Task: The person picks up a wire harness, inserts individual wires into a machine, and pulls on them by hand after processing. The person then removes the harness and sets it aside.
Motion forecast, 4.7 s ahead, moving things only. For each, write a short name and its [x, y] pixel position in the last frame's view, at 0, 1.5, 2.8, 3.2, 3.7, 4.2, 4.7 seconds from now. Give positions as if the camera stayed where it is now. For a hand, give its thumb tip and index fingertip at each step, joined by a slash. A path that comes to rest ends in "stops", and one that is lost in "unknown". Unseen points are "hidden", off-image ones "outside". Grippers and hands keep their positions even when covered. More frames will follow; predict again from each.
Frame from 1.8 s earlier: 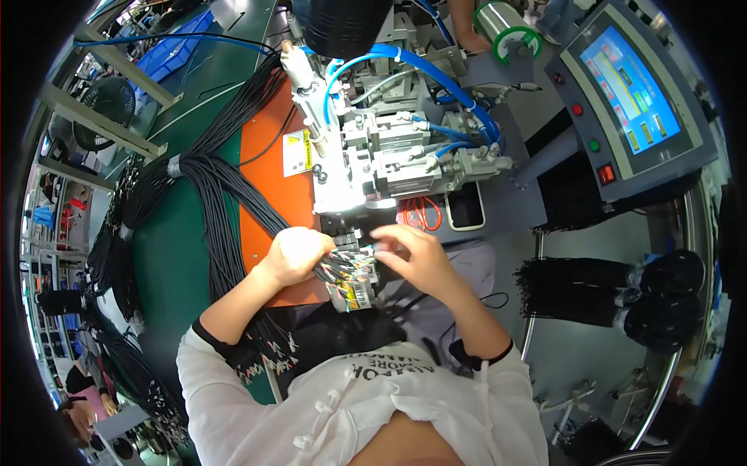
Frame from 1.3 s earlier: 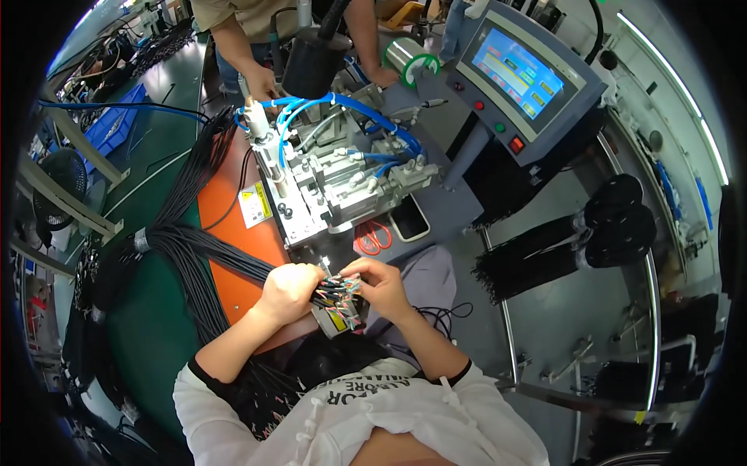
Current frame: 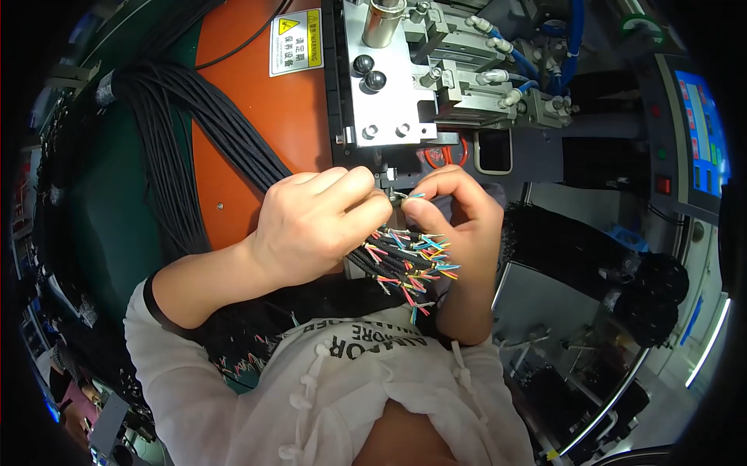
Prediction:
bundle of black cables with colored wire ends: [233, 137] [232, 141] [240, 129] [237, 136] [234, 147] [247, 123] [225, 117]
left hand: [366, 218]/[365, 208] [362, 204]/[379, 179] [347, 205]/[376, 169] [359, 213]/[385, 183] [357, 209]/[377, 181] [351, 189]/[370, 168] [317, 175]/[338, 161]
right hand: [403, 201]/[414, 195] [401, 173]/[408, 174] [395, 189]/[405, 178] [403, 182]/[409, 182] [400, 176]/[407, 179] [381, 163]/[388, 159] [379, 160]/[389, 163]

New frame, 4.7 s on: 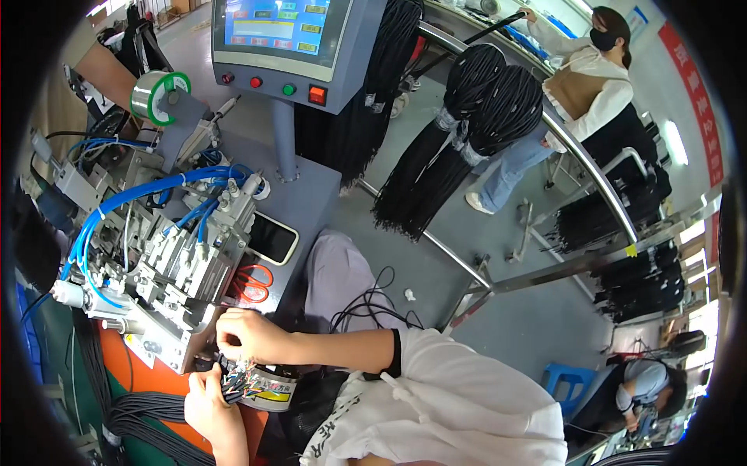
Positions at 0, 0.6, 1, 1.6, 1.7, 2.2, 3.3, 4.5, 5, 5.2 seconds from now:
bundle of black cables with colored wire ends: [158, 405] [161, 411] [148, 413] [159, 410] [159, 409] [170, 410] [172, 410] [166, 411] [157, 410] [156, 408]
left hand: [217, 385]/[214, 370] [227, 391]/[215, 372] [227, 390]/[212, 379] [232, 379]/[215, 375] [233, 380]/[217, 376] [245, 385]/[226, 368] [232, 379]/[226, 353] [231, 384]/[222, 375] [229, 384]/[212, 368] [226, 383]/[208, 369]
right hand: [222, 348]/[228, 343] [240, 380]/[226, 372] [239, 364]/[233, 355] [225, 369]/[218, 360] [226, 367]/[220, 357] [245, 359]/[248, 351] [235, 339]/[238, 336] [238, 360]/[234, 356] [229, 376]/[221, 363] [220, 366]/[213, 354]

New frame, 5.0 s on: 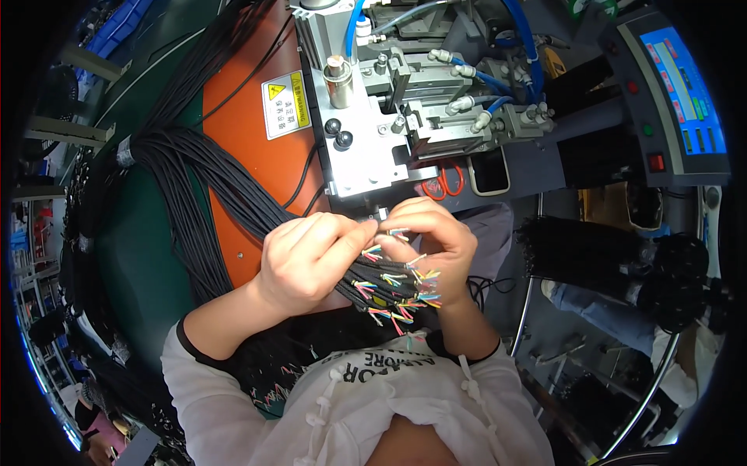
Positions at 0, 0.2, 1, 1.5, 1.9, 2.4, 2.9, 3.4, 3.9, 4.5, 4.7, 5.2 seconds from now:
bundle of black cables with colored wire ends: [233, 189] [237, 187] [234, 190] [236, 188] [237, 238] [237, 184] [227, 190] [238, 187] [239, 192] [241, 196] stops
left hand: [361, 249]/[370, 221] [362, 247]/[367, 220] [365, 247]/[371, 228] [363, 245]/[367, 223] [326, 234]/[343, 217] [318, 219]/[338, 202] [327, 230]/[336, 214] [331, 235]/[337, 217] [361, 248]/[373, 222] [363, 249]/[380, 227] [365, 240]/[384, 222] [360, 234]/[380, 217]
right hand: [373, 245]/[382, 225] [380, 228]/[393, 213] [385, 236]/[400, 229] [385, 231]/[395, 224] [364, 229]/[371, 221] [344, 214]/[356, 209] [349, 227]/[359, 221] [362, 227]/[369, 221] [384, 230]/[397, 224] [406, 231]/[414, 224] [401, 214]/[408, 211] [395, 211]/[400, 212]

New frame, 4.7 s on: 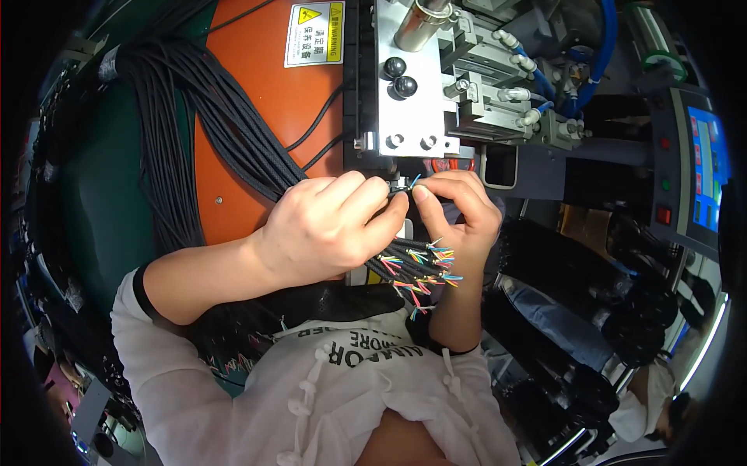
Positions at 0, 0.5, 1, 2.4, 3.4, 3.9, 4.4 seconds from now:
left hand: [373, 208]/[401, 194] [367, 200]/[395, 186] [367, 201]/[390, 184] [378, 218]/[395, 192] [363, 215]/[377, 193] [367, 221]/[379, 203] [368, 222]/[394, 197]
right hand: [415, 188]/[424, 187] [407, 183]/[414, 186] [403, 176]/[410, 177] [390, 226]/[416, 215] [412, 202]/[426, 198] [411, 198]/[427, 208] [415, 188]/[423, 192]

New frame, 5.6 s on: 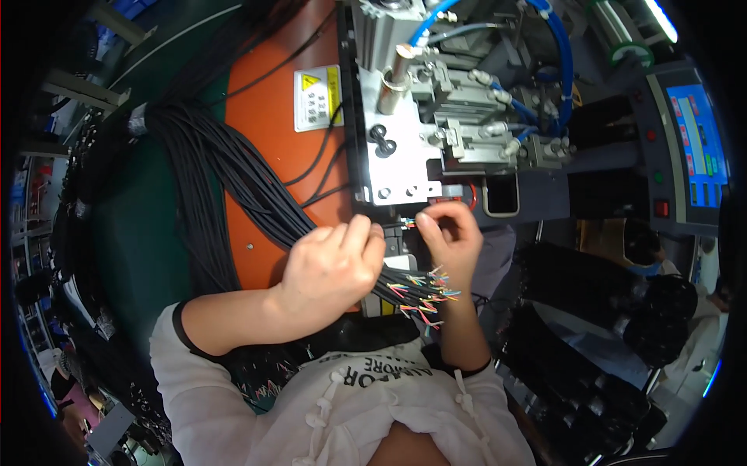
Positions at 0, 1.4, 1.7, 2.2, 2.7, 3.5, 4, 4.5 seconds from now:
left hand: [368, 245]/[371, 233] [386, 243]/[391, 227] [382, 256]/[391, 234] [384, 249]/[393, 237] [379, 253]/[394, 233] [375, 255]/[402, 228] [373, 250]/[397, 225] [378, 244]/[394, 225]
right hand: [416, 223]/[422, 218] [411, 228]/[425, 226] [415, 250]/[427, 238] [421, 247]/[434, 239] [418, 260]/[426, 250] [414, 227]/[419, 226] [411, 225]/[418, 226] [410, 221]/[414, 224]

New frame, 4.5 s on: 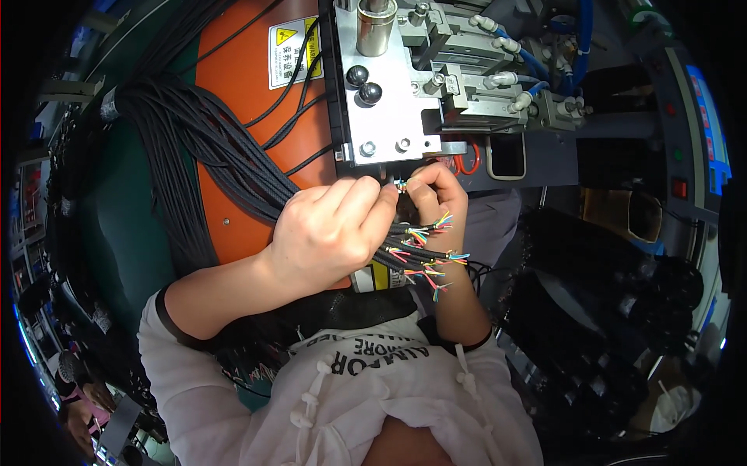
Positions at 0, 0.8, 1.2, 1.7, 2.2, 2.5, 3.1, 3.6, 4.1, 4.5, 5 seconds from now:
bundle of black cables with colored wire ends: [233, 161] [219, 151] [217, 145] [211, 139] [219, 154] [223, 159] [225, 160] [233, 163] stops
left hand: [369, 212]/[386, 189] [350, 213]/[353, 199] [377, 239]/[381, 221] [363, 251]/[369, 219] [387, 231]/[381, 214] [384, 227]/[379, 215] [373, 229]/[389, 209] [366, 227]/[397, 192] [366, 220]/[398, 188] [365, 218]/[399, 190] [368, 217]/[387, 191]
right hand: [405, 184]/[410, 187] [413, 192]/[423, 188] [407, 266]/[415, 255] [434, 209]/[431, 196] [405, 208]/[422, 195] [408, 203]/[424, 201] [423, 211]/[428, 208] [412, 184]/[420, 185] [409, 182]/[417, 185] stops

